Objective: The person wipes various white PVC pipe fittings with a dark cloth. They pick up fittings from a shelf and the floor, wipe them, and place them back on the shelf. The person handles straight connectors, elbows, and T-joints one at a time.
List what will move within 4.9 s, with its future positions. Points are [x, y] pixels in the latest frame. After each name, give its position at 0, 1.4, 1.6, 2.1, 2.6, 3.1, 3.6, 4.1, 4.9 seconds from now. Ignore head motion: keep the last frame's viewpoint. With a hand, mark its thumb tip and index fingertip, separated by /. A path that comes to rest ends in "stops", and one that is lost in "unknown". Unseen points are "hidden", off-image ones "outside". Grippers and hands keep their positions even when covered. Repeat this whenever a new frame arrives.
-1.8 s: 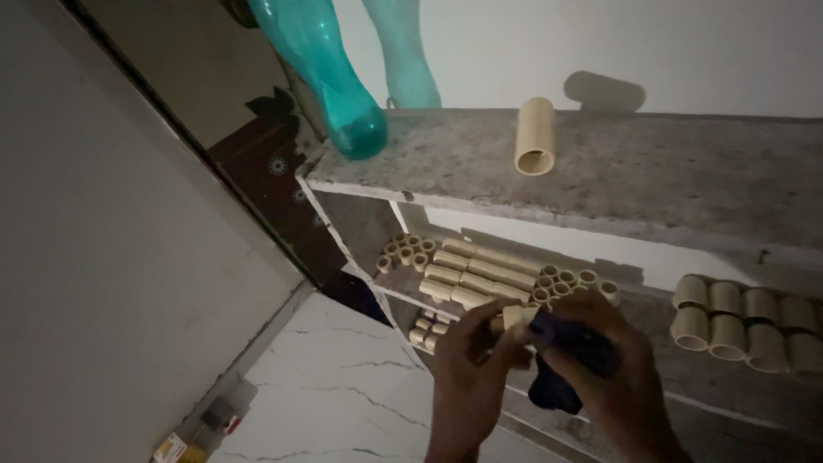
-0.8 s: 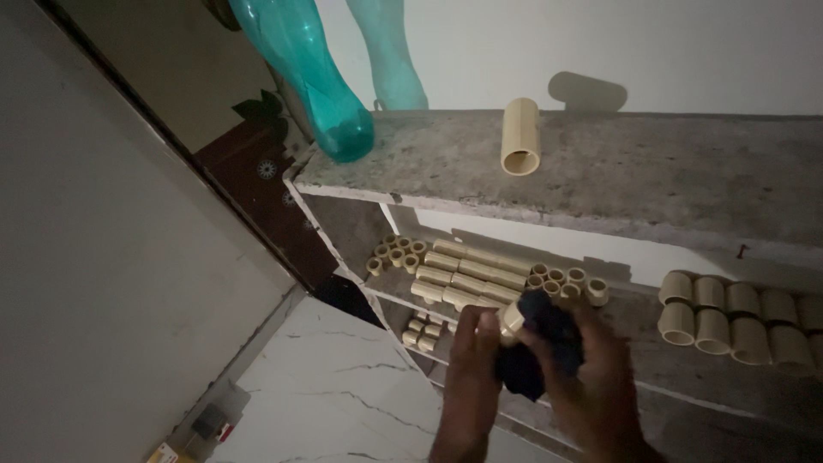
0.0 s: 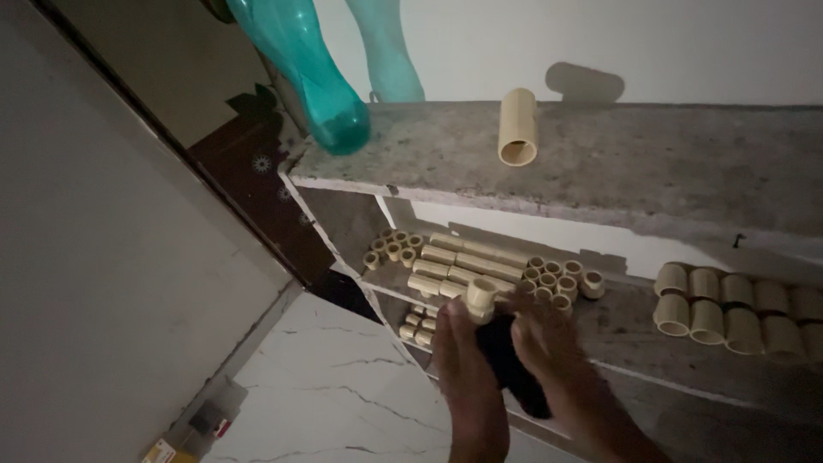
dark cloth: [509, 360] [595, 424] [588, 419] [590, 418] [597, 417] [595, 416] [593, 414] [587, 428] outside
short cream PVC connector: [480, 298] [613, 310] [605, 302] [599, 299] [600, 298] [602, 299] [602, 300] [605, 300] hidden
left hand: [451, 309]/[477, 293] [584, 351]/[576, 348] [577, 350]/[569, 344] [574, 358]/[559, 344] [580, 357]/[569, 345] [578, 354]/[568, 345] [586, 360]/[569, 351] [583, 372]/[569, 359] outside/[360, 454]
right hand: [513, 346]/[516, 308] [605, 321]/[618, 307] [598, 309]/[611, 300] [591, 305]/[607, 298] [595, 310]/[609, 299] [593, 308]/[611, 302] [594, 309]/[610, 300] [611, 315]/[620, 312] outside/[371, 447]

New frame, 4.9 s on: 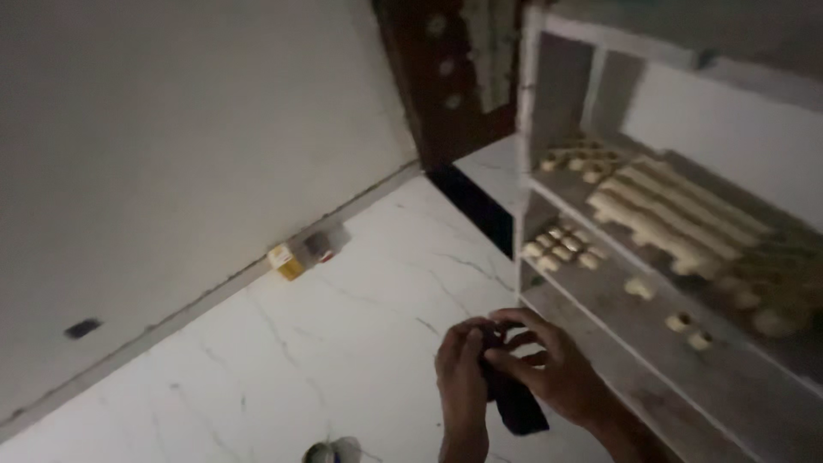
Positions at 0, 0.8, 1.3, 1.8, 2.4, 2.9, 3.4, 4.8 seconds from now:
dark cloth: [511, 390] [150, 421] outside outside outside outside outside outside
left hand: [470, 330]/[487, 321] outside/[121, 441] outside outside outside outside outside outside
right hand: [494, 352]/[494, 321] [110, 432]/[137, 415] outside outside outside outside outside outside

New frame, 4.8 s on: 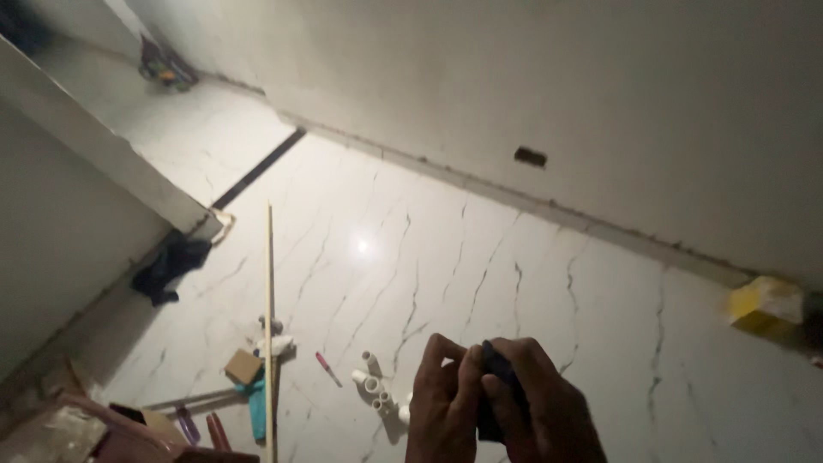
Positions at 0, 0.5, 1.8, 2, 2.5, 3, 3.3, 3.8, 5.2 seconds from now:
dark cloth: [499, 392] outside hidden hidden hidden hidden hidden hidden hidden
left hand: [473, 352]/[472, 367] outside/[654, 460] unknown
right hand: [494, 367]/[491, 348] [719, 375]/[677, 393] unknown

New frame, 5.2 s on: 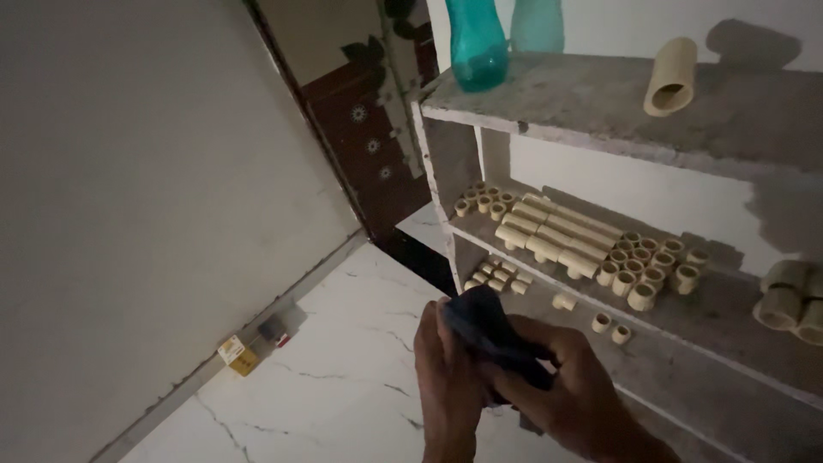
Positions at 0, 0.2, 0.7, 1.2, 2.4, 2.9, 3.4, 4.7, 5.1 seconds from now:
dark cloth: [491, 337] [542, 325] [610, 270] [609, 320] [640, 325] [622, 335] [619, 297] [627, 302] [618, 345]
short cream PVC connector: hidden hidden [553, 282] [602, 288] [556, 271] [594, 254] hidden hidden [589, 271]
left hand: [444, 313]/[466, 330] [498, 291]/[505, 306] [523, 271]/[562, 291] [607, 270]/[602, 298] [532, 277]/[552, 287] [577, 260]/[591, 254] [593, 295]/[604, 299] [601, 269]/[605, 285] [594, 264]/[590, 263]
right hand: [498, 375]/[507, 337] [524, 322]/[530, 313] [630, 260]/[607, 257] [615, 289]/[612, 300] [648, 288]/[621, 304] [613, 299]/[608, 305] [631, 301]/[617, 260] [626, 290]/[624, 284] [601, 313]/[590, 299]

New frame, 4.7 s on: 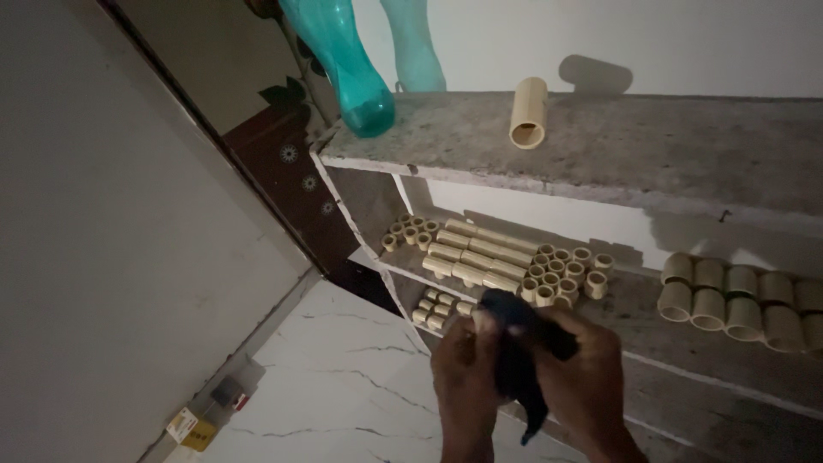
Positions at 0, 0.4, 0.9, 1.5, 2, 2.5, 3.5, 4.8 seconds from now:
dark cloth: [519, 347] [517, 392] [528, 417] [550, 424] [553, 416] [551, 404] [547, 401] [525, 427]
short cream PVC connector: hidden [481, 321] [524, 344] [559, 340] [556, 344] [572, 313] hidden hidden
left hand: [490, 319]/[498, 333] [483, 316]/[484, 310] [540, 356]/[515, 331] [569, 367]/[545, 338] [564, 353]/[545, 339] [544, 349]/[530, 334] [548, 366]/[527, 334] [491, 366]/[492, 356]
right hand: [517, 335]/[516, 328] [497, 362]/[491, 344] [526, 349]/[527, 341] [560, 349]/[559, 338] [549, 354]/[549, 340] [570, 323]/[573, 308] [525, 315]/[531, 296] [525, 355]/[524, 329]

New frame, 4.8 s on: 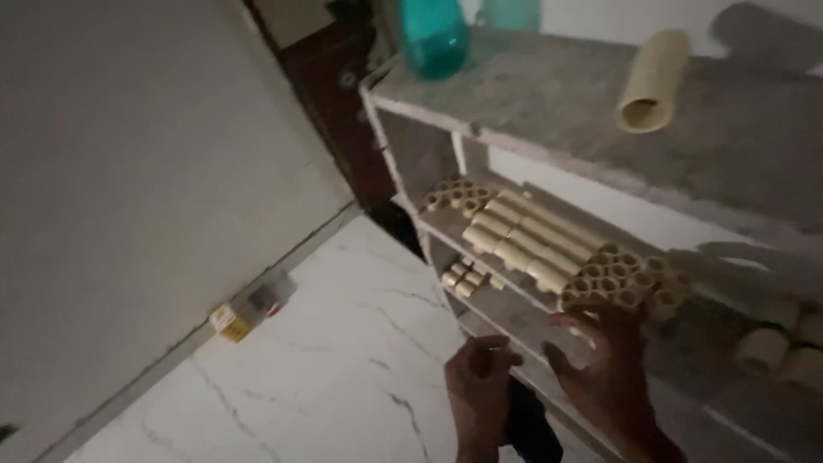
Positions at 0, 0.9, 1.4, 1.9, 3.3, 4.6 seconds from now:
dark cloth: [527, 424] outside outside outside outside outside
left hand: [504, 351]/[508, 340] outside/[142, 457] outside outside outside outside
right hand: [546, 349]/[553, 321] outside outside outside outside outside

